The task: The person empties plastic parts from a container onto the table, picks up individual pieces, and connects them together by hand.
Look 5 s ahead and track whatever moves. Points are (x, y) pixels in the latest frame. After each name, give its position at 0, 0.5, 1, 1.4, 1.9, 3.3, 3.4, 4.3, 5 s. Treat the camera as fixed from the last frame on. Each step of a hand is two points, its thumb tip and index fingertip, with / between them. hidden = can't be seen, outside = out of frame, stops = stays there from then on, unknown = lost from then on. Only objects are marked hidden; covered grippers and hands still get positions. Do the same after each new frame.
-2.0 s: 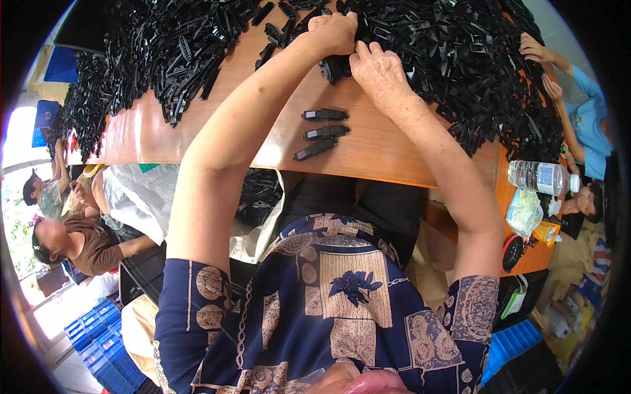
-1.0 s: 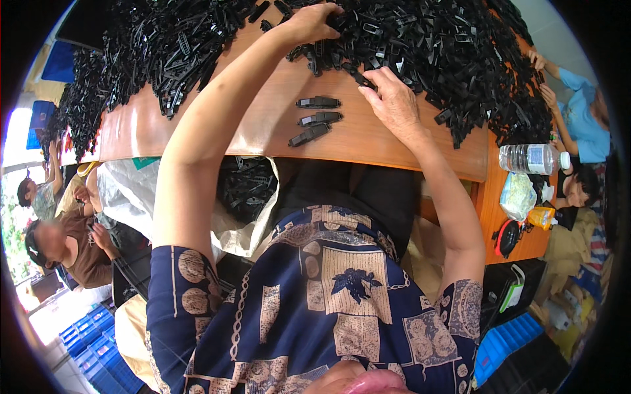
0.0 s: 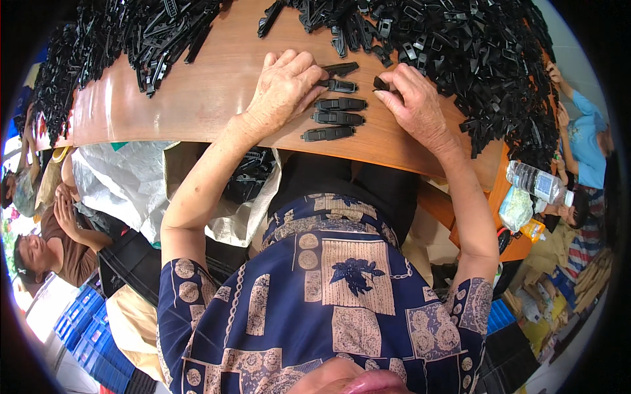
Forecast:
assembled black plastic buckle: (328, 133) (328, 133) (328, 133) (328, 133) (328, 133) (261, 172) (233, 190) hidden hidden
assembled black plastic buckle: (338, 118) (338, 118) (338, 118) (338, 118) (338, 118) (259, 159) (232, 180) hidden hidden
assembled black plastic buckle: (341, 104) (341, 104) (341, 104) (341, 104) (341, 104) (253, 153) (226, 173) hidden hidden
long black plastic buckle body: (334, 86) (345, 87) (344, 87) (344, 87) (344, 87) (258, 135) hidden hidden hidden
long black plastic buckle body: (337, 69) (337, 69) (343, 66) (346, 71) (352, 73) (250, 137) hidden hidden hidden
small black plastic clip: (383, 85) (370, 90) hidden hidden hidden hidden hidden hidden hidden
small black plastic clip: hidden hidden hidden (383, 52) (386, 67) hidden hidden hidden hidden
left hand: (320, 90)/(323, 76) (330, 93)/(328, 81) (330, 79)/(328, 65) (326, 73)/(330, 59) (332, 74)/(332, 59) (287, 166)/(291, 152) (262, 182)/(261, 167) outside (314, 50)/(315, 38)
right hand: (379, 94)/(384, 81) (370, 96)/(381, 88) (367, 67)/(374, 57) (380, 61)/(378, 49) (384, 75)/(390, 66) (279, 140)/(272, 123) (257, 165)/(246, 152) (420, 95)/(423, 81) (420, 92)/(416, 82)

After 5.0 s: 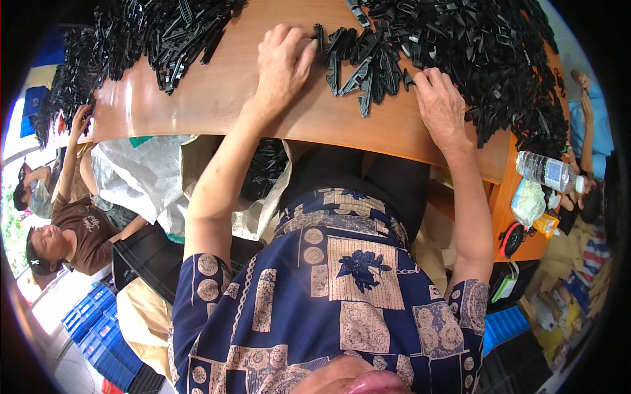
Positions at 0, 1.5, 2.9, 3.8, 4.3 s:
small black plastic clip: hidden hidden hidden (420, 110) (403, 118)
left hand: (318, 49)/(318, 39) (343, 127)/(355, 113) (337, 112)/(343, 98) (357, 98)/(359, 88) (363, 109)/(363, 96)
right hand: (422, 85)/(417, 76) (415, 120)/(420, 110) (399, 84)/(403, 78) (423, 115)/(421, 101) (401, 124)/(406, 113)

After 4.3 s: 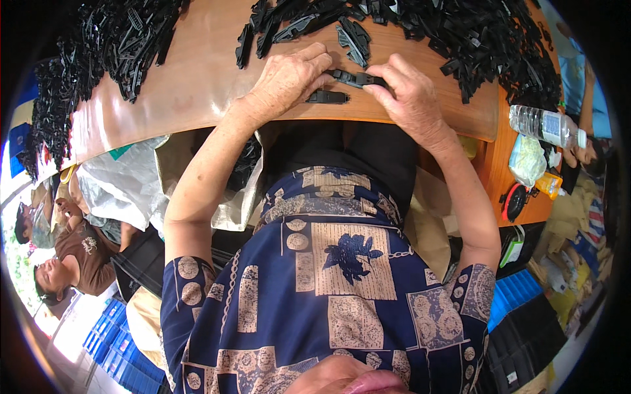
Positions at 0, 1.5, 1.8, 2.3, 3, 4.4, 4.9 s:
long black plastic buckle body: hidden (345, 58) (352, 62) (362, 64) (353, 64) (360, 68) (360, 68)
small black plastic clip: hidden hidden (398, 64) (401, 60) (369, 67) hidden hidden
long black plastic buckle body: hidden (366, 31) (366, 31) (366, 31) (366, 31) (388, 34) (377, 29)
small black plastic clip: hidden hidden hidden hidden hidden (408, 57) (399, 72)
left hand: (328, 79)/(325, 65) (322, 56)/(330, 47) (332, 56)/(342, 44) (339, 64)/(342, 50) (342, 69)/(343, 58) (380, 31)/(366, 9) (366, 37)/(359, 18)
right hand: (371, 88)/(375, 76) (403, 45)/(397, 37) (391, 48)/(388, 37) (395, 67)/(404, 59) (361, 72)/(376, 65) (404, 58)/(410, 43) (403, 79)/(408, 70)

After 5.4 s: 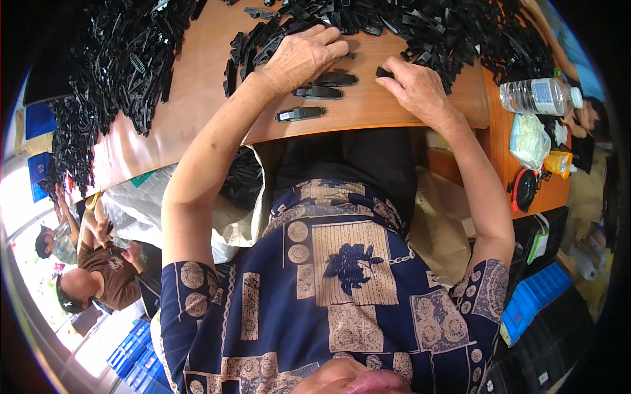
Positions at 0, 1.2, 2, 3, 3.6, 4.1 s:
long black plastic buckle body: (343, 55) (334, 58) (327, 60) hidden hidden hidden
small black plastic clip: (385, 73) (369, 52) (347, 58) hidden hidden hidden
left hand: (337, 61)/(339, 51) (327, 65)/(327, 47) (325, 63)/(330, 50) (221, 179)/(229, 162) (240, 131)/(227, 122) (256, 86)/(243, 78)
right hand: (380, 79)/(388, 69) (368, 56)/(372, 47) (349, 62)/(356, 52) (231, 184)/(225, 175) (368, 35)/(360, 16) (370, 24)/(374, 17)

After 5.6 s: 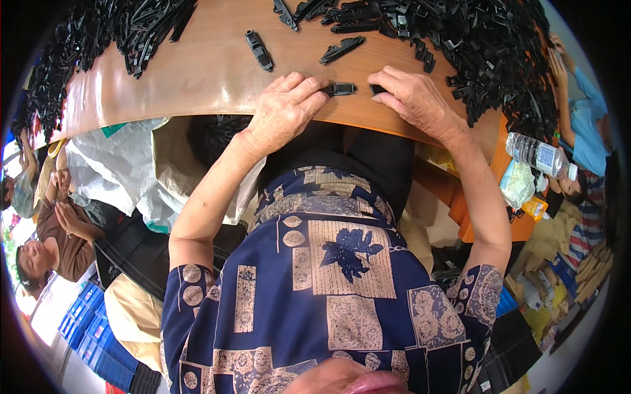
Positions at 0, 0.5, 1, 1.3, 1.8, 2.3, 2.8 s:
small black plastic clip: (379, 89) (394, 86) (395, 88) (391, 84) (394, 68) (360, 94) hidden
left hand: (314, 103)/(320, 96) (315, 98)/(316, 77) (315, 98)/(315, 83) (316, 98)/(314, 84) (318, 95)/(316, 81) (322, 98)/(320, 82) (317, 77)/(314, 65)
right hand: (379, 97)/(368, 83) (396, 93)/(404, 88) (397, 98)/(405, 86) (403, 88)/(408, 89) (388, 77)/(396, 67) (358, 102)/(370, 91) (395, 71)/(409, 62)

